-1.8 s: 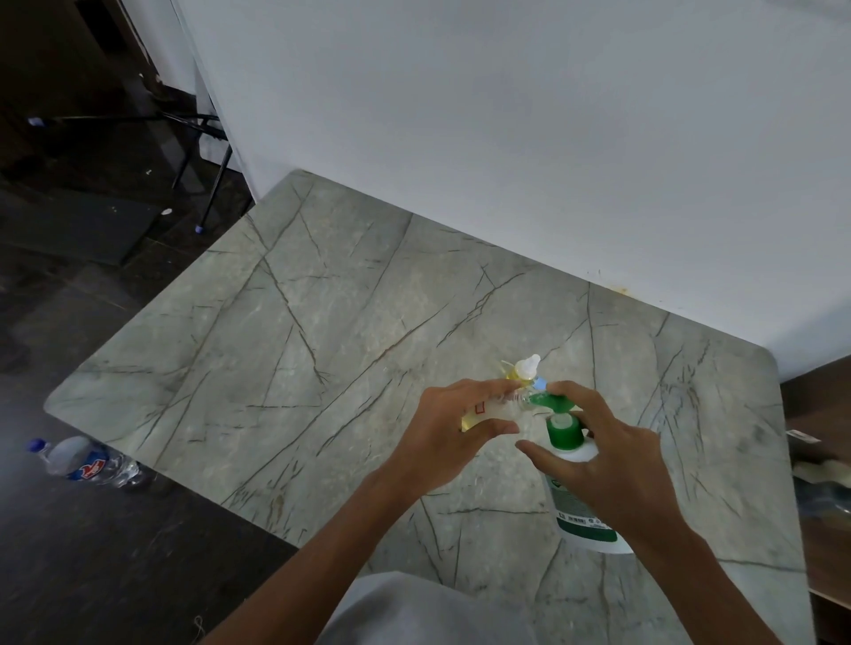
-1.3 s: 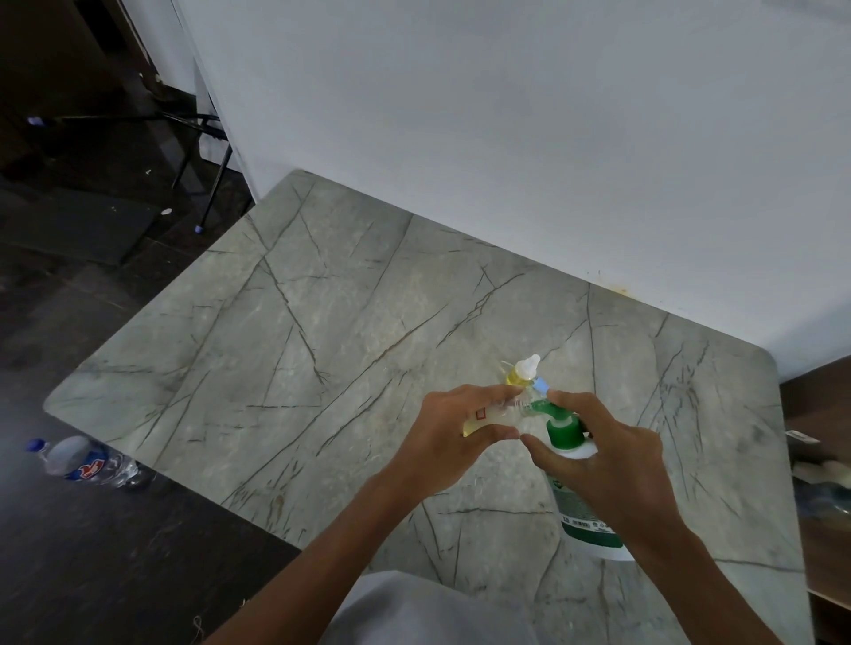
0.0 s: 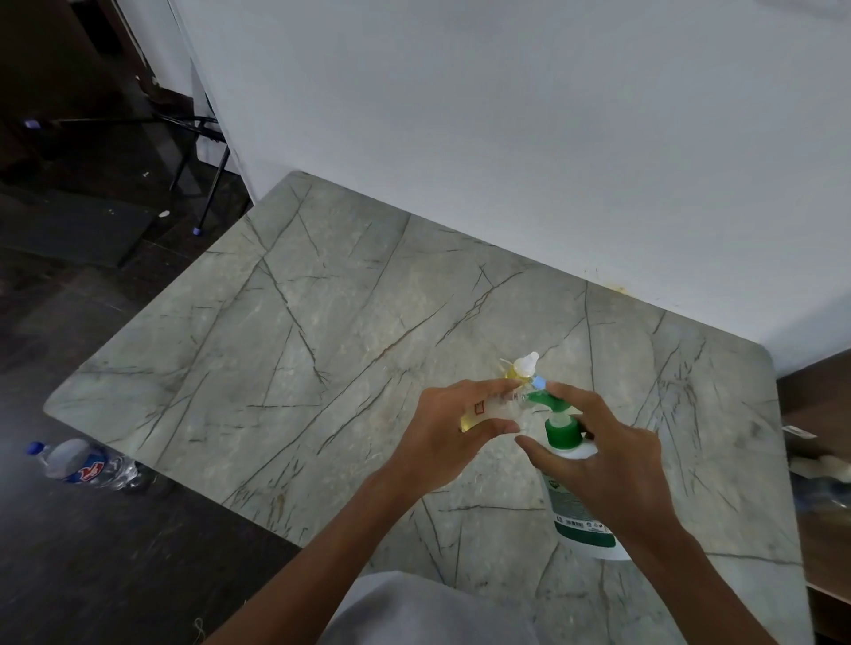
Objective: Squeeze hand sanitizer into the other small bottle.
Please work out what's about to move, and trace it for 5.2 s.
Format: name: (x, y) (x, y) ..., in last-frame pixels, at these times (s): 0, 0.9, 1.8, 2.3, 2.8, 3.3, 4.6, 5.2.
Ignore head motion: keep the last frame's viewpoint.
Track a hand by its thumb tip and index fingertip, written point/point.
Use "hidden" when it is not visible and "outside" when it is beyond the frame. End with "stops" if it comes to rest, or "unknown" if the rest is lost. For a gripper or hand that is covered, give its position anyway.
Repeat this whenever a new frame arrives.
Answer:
white sanitizer bottle with green pump: (578, 484) (577, 486) (577, 487) (571, 486) (567, 486) (562, 481) (567, 469) (568, 464)
left hand: (518, 422)/(513, 375) (514, 424)/(505, 378) (516, 424)/(505, 379) (509, 425)/(501, 382) (509, 426)/(500, 383) (502, 418)/(494, 375) (503, 411)/(493, 369) (509, 408)/(499, 366)
right hand: (521, 449)/(549, 385) (514, 451)/(544, 386) (517, 452)/(550, 385) (510, 452)/(538, 388) (512, 447)/(540, 393) (502, 444)/(530, 379) (506, 429)/(535, 370) (514, 423)/(538, 375)

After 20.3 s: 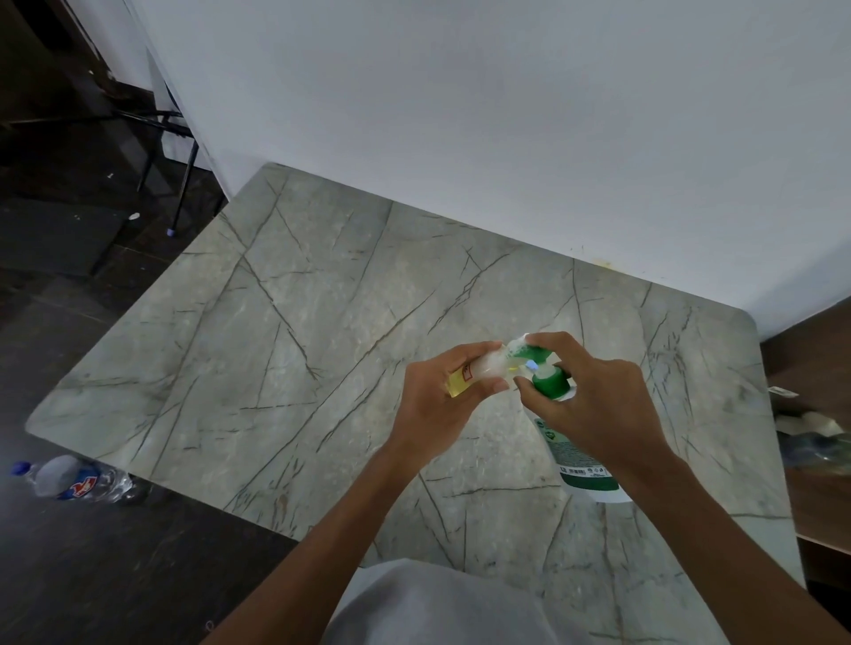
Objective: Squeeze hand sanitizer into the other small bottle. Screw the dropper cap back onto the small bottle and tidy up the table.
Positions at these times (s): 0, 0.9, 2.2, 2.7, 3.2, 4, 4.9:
white sanitizer bottle with green pump: (577, 432) (575, 426) (578, 430) (576, 436) (567, 439) (492, 403) (609, 365)
small clear bottle with yellow label: (477, 371) (479, 366) (477, 370) (473, 377) (472, 384) (451, 346) (500, 359)
left hand: (506, 380)/(493, 341) (508, 375)/(496, 337) (505, 376)/(491, 338) (502, 385)/(491, 345) (500, 394)/(488, 352) (455, 357)/(451, 329) (516, 376)/(492, 342)
right hand: (516, 384)/(532, 338) (518, 375)/(535, 340) (516, 382)/(533, 338) (508, 392)/(527, 344) (507, 389)/(527, 353) (482, 375)/(525, 324) (601, 357)/(623, 334)

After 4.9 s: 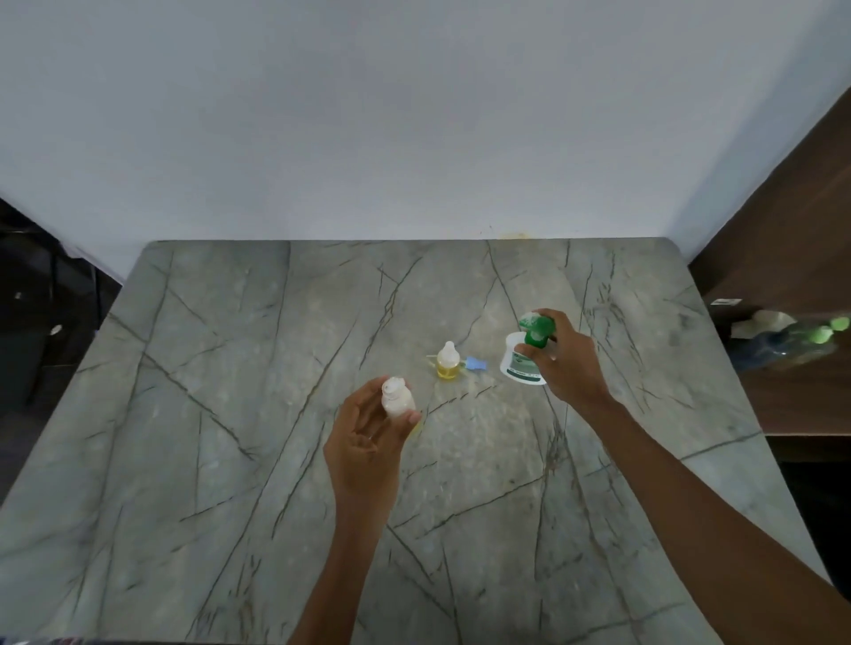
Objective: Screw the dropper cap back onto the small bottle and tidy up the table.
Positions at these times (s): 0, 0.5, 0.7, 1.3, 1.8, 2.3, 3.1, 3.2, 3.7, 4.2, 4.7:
small clear bottle with yellow label: (398, 400) (411, 398) (403, 399) (377, 417) (358, 405) (360, 380) (416, 400) (417, 411) (405, 421) (397, 416) (392, 412)
blue cap with dip tube: (475, 364) (475, 364) (475, 364) (475, 364) (470, 363) (475, 334) (485, 392) (477, 405) (430, 402) (413, 395) (404, 391)
left hand: (416, 414)/(386, 383) (432, 406)/(403, 381) (423, 406)/(397, 382) (394, 426)/(376, 400) (374, 416)/(362, 391) (378, 384)/(365, 363) (431, 408)/(417, 377) (433, 421)/(419, 387) (429, 427)/(416, 392) (419, 420)/(404, 389) (411, 412)/(401, 387)
right hand: (520, 346)/(535, 315) (528, 346)/(542, 313) (527, 351)/(551, 308) (467, 376)/(470, 349) (475, 369)/(472, 360) (468, 333)/(476, 327) (472, 410)/(473, 377) (461, 426)/(463, 384) (419, 421)/(420, 395) (404, 417)/(392, 374) (389, 423)/(381, 381)

